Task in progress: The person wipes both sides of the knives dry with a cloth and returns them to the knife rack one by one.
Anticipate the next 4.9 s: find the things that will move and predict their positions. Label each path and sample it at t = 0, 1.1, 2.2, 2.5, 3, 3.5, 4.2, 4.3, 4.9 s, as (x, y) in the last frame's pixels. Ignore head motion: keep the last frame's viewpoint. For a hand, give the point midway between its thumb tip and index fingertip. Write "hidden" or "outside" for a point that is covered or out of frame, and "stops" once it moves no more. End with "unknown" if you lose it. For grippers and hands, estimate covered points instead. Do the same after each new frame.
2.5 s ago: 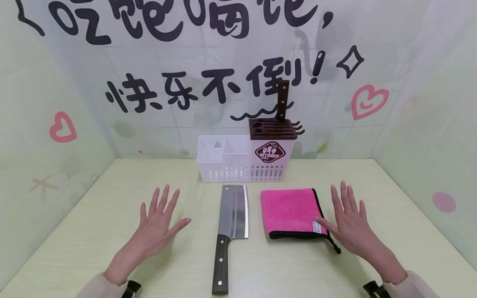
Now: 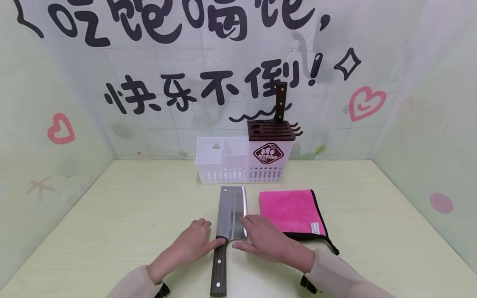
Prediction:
steel cleaver with dark wooden handle: (229, 228) (229, 228) (230, 226) (233, 223) (235, 225) (237, 228) (238, 210) (239, 206) (241, 180)
left hand: (210, 234) (218, 248) (217, 241) (219, 242) (223, 241) (227, 247) (230, 234) (230, 229) (233, 204)
right hand: (229, 231) (226, 252) (214, 254) (211, 252) (216, 258) (218, 262) (222, 253) (223, 248) (227, 219)

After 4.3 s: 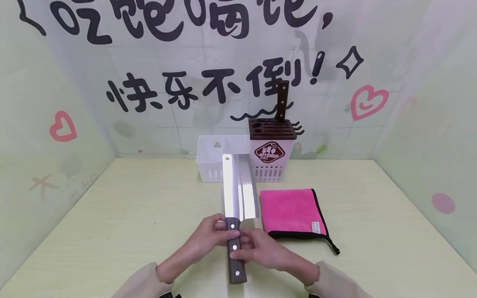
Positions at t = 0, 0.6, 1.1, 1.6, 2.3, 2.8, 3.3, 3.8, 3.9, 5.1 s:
steel cleaver with dark wooden handle: (239, 204) (242, 179) (246, 169) (249, 166) (249, 163) (249, 164) (245, 166) (239, 167) (237, 167) (237, 170)
left hand: (231, 228) (234, 203) (238, 192) (242, 191) (242, 190) (241, 191) (232, 190) (224, 190) stops
right hand: (223, 246) (228, 217) (234, 209) (232, 227) (231, 228) (232, 234) (259, 221) (276, 216) (278, 220) (283, 218)

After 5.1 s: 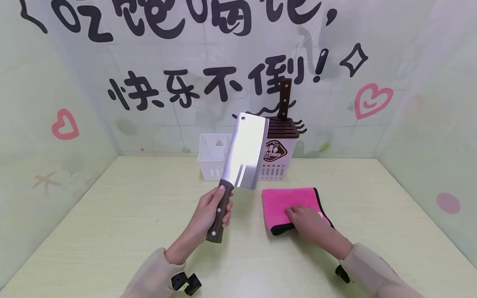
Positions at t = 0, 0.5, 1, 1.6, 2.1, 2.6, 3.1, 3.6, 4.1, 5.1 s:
steel cleaver with dark wooden handle: (239, 170) (241, 173) (244, 175) (250, 179) (253, 182) (256, 185) stops
pink cloth with black trim: (294, 211) (292, 204) (310, 178) (292, 168) (276, 182) (276, 182) (279, 176) (285, 167) (292, 159) (303, 153)
left hand: (223, 191) (224, 195) (225, 196) (231, 199) (234, 201) (236, 204) (235, 205) (235, 207) stops
right hand: (285, 218) (293, 206) (315, 177) (296, 168) (260, 195) (255, 192) (259, 187) (269, 178) (278, 171) (291, 160)

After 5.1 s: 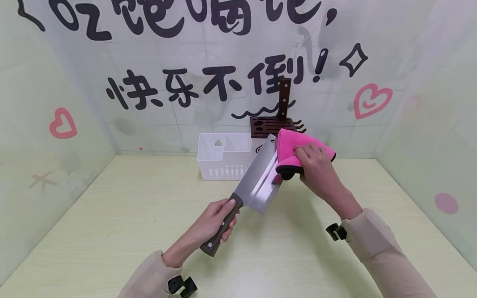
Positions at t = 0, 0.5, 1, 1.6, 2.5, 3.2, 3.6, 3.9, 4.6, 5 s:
pink cloth with black trim: (303, 153) (297, 162) (288, 172) (281, 181) (275, 199) (276, 189) (279, 180) (285, 171) (295, 152) (299, 146)
right hand: (290, 160) (282, 171) (271, 178) (258, 189) (253, 210) (255, 199) (257, 190) (261, 179) (275, 161) (278, 156)

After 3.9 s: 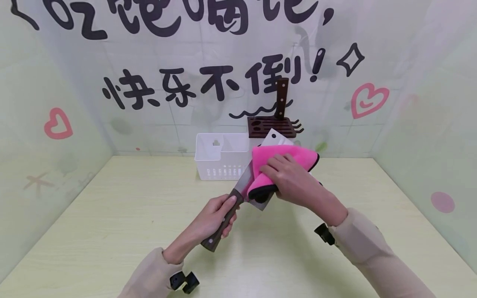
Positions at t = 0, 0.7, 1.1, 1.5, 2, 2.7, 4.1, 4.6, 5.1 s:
pink cloth with black trim: (282, 171) (293, 152) (297, 146) (297, 149) (289, 159) (276, 176) (280, 173) (291, 159) (300, 153)
right hand: (259, 179) (273, 161) (276, 156) (274, 160) (267, 170) (253, 185) (261, 183) (272, 170) (280, 160)

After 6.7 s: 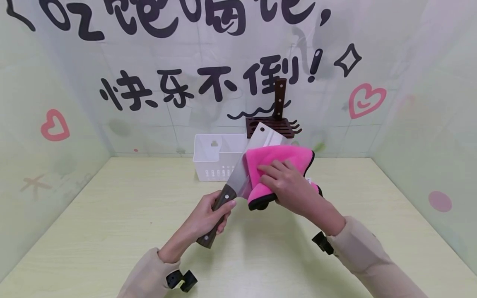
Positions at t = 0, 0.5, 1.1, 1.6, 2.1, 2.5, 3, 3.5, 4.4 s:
pink cloth with black trim: (279, 175) (272, 185) (265, 195) (267, 193) (275, 182) (287, 168) (299, 158) (303, 156) (289, 166)
right hand: (256, 186) (249, 194) (247, 203) (250, 204) (257, 194) (270, 179) (280, 167) (283, 164) (267, 176)

